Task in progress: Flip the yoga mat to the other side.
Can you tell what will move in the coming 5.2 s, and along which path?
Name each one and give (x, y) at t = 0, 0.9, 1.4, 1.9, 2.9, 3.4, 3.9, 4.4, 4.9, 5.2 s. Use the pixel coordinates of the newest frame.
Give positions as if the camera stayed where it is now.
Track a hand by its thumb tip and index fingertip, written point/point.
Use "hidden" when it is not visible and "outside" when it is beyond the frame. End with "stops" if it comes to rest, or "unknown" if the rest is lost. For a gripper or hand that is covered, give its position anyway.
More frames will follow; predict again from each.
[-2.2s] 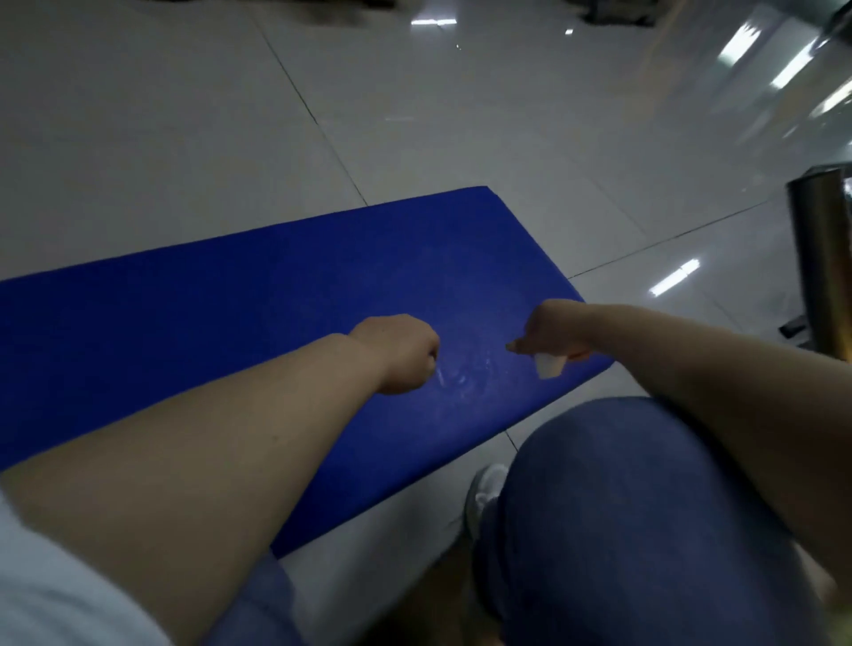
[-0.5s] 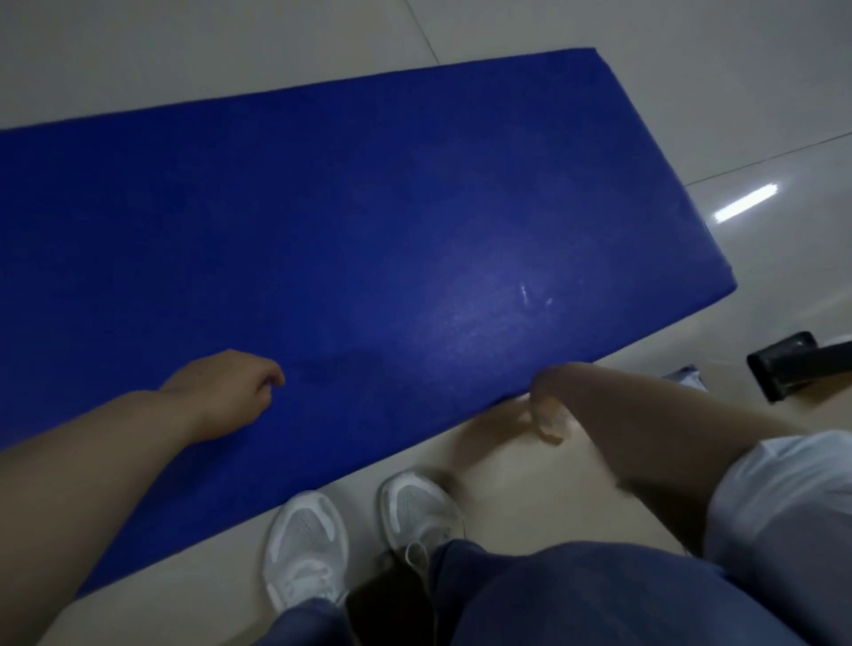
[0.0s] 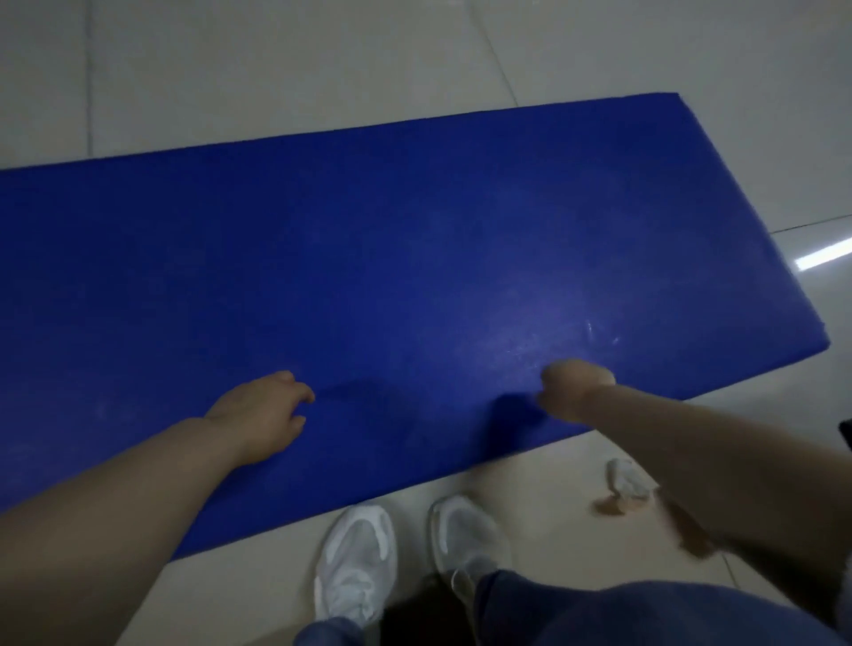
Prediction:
blue yoga mat: (319, 300) (284, 312) (293, 316) (297, 314) (213, 194) outside hidden hidden hidden (272, 177)
left hand: (307, 410)/(316, 388) (290, 503)/(279, 407) (295, 513)/(288, 420) (257, 495)/(287, 429) outside unknown
right hand: (548, 392)/(553, 389) (451, 461)/(430, 382) (457, 474)/(425, 390) (470, 456)/(409, 403) (507, 183)/(408, 159) unknown

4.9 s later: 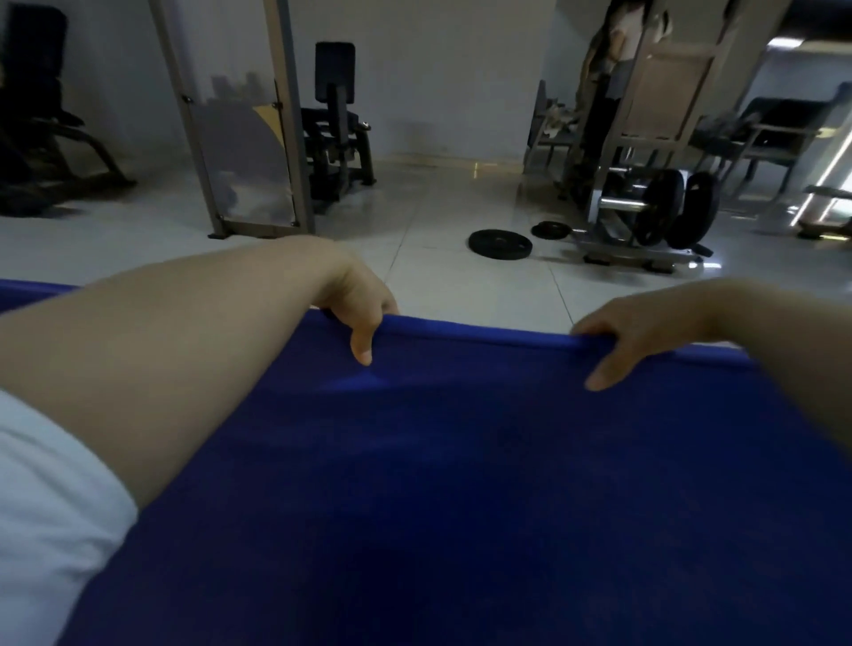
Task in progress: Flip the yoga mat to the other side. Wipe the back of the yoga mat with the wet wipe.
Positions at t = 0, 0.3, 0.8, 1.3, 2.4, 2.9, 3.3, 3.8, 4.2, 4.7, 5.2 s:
blue yoga mat: hidden (462, 498) (440, 484) (430, 535) (413, 607) (417, 587) stops

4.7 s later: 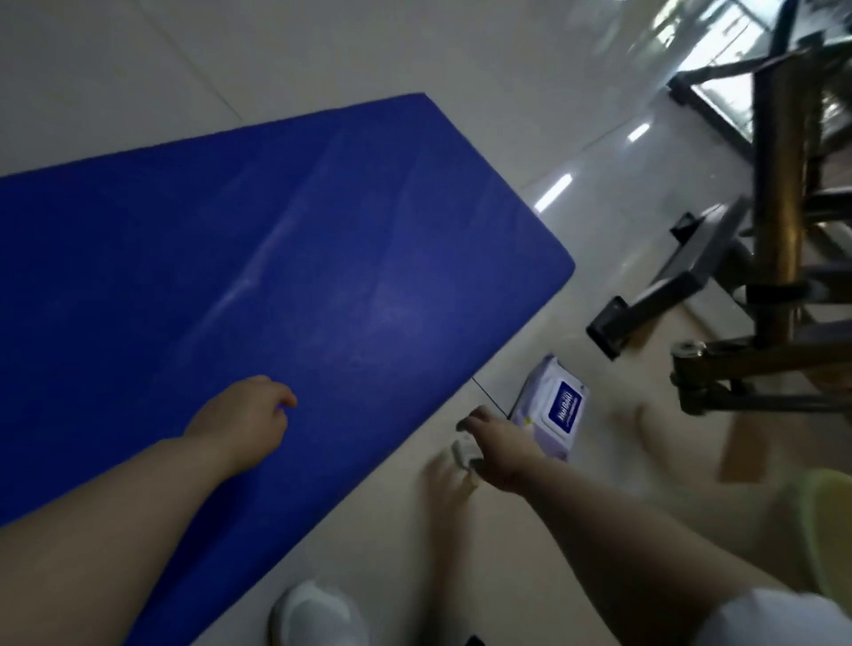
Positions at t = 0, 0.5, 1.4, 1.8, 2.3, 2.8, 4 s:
crumpled white wet wipe: (466, 450) (378, 433) outside outside outside hidden hidden
left hand: (275, 399)/(293, 391) (292, 390)/(310, 384) outside outside unknown
right hand: (467, 451)/(455, 418) (464, 454)/(448, 435) outside outside outside unknown

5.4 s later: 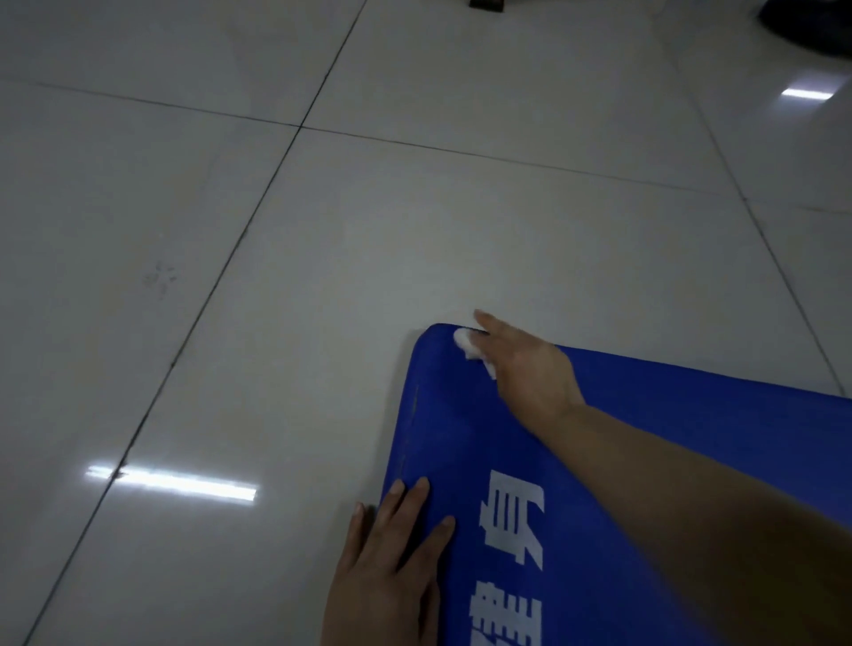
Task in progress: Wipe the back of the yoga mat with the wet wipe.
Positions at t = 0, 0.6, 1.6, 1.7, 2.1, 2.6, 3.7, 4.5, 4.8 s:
crumpled white wet wipe: (473, 348) (445, 364) (586, 357) (599, 357) (579, 364) (707, 384) (517, 350) (475, 380) (468, 433)
left hand: (436, 549)/(453, 514) (432, 551)/(448, 513) (429, 564)/(452, 514) (427, 559)/(447, 511) (429, 566)/(452, 512) (426, 567)/(449, 510) (432, 563)/(449, 516) (422, 600)/(407, 536) (428, 603)/(419, 529)
right hand: (493, 347)/(469, 319) (466, 376)/(439, 344) (606, 357)/(579, 315) (623, 370)/(607, 324) (618, 398)/(589, 355) (704, 416)/(685, 372) (538, 368)/(520, 307) (510, 406)/(482, 365) (501, 457)/(474, 430)

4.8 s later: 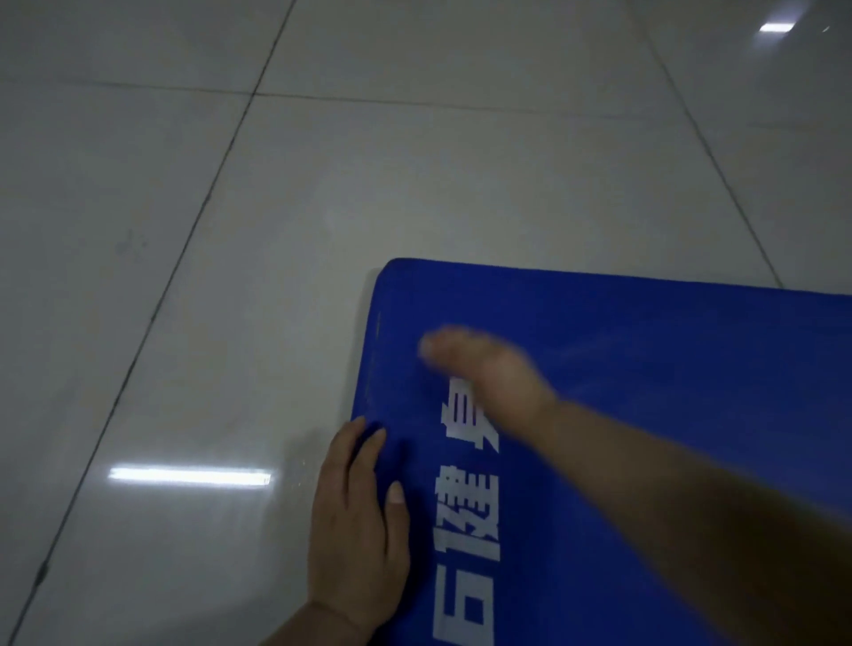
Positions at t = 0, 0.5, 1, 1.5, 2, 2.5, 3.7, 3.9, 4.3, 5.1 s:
crumpled white wet wipe: (427, 349) (541, 304) (605, 306) (530, 466) (596, 394) hidden hidden hidden hidden hidden
left hand: (392, 479)/(382, 423) (397, 479)/(386, 417) (392, 478)/(382, 420) (392, 478)/(380, 422) (396, 480)/(385, 424) (396, 478)/(385, 422) (395, 473)/(382, 418) (397, 477)/(385, 418) (350, 514)/(346, 447) (358, 594)/(394, 553)
right hand: (459, 367)/(433, 346) (573, 336)/(544, 293) (626, 348)/(596, 302) (523, 505)/(509, 461) (616, 419)/(614, 359) (662, 402)/(674, 346) (474, 452)/(456, 407) (526, 411)/(548, 360) (456, 449)/(462, 386) (394, 540)/(401, 496)

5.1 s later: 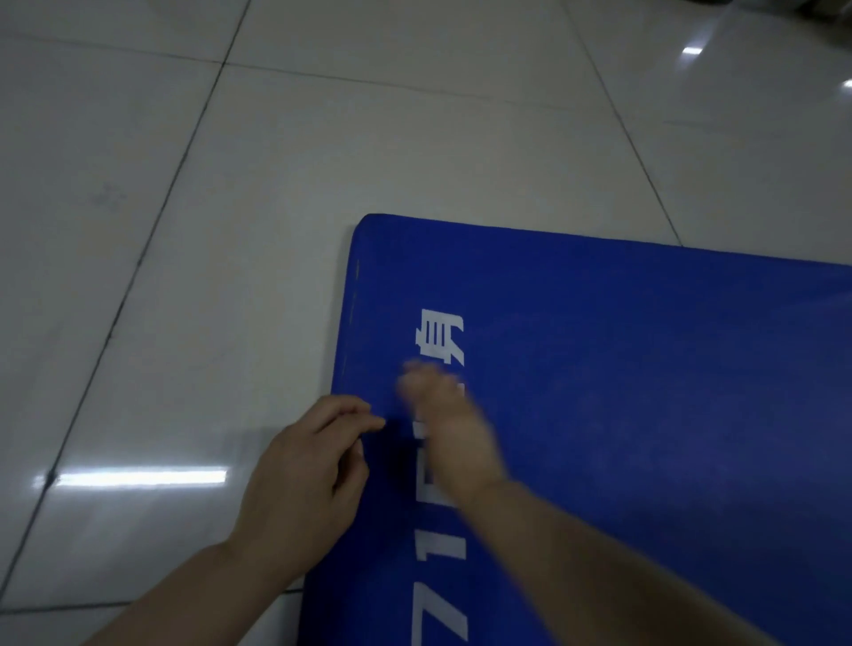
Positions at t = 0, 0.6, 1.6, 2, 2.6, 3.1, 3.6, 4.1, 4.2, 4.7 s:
crumpled white wet wipe: hidden hidden (425, 455) hidden hidden hidden hidden hidden hidden (483, 597)
left hand: (359, 444)/(384, 425) (330, 430)/(357, 412) (322, 449)/(352, 435) (337, 467)/(366, 453) (336, 477)/(365, 466) (326, 482)/(356, 471) (361, 500)/(390, 488) (356, 513)/(387, 502) (354, 513)/(384, 504) (346, 520)/(375, 507)
right hand: (382, 420)/(385, 397) (562, 422)/(544, 380) (472, 523)/(429, 470) (368, 591)/(333, 515) outside/(305, 592) outside outside outside outside/(357, 634) outside/(496, 586)

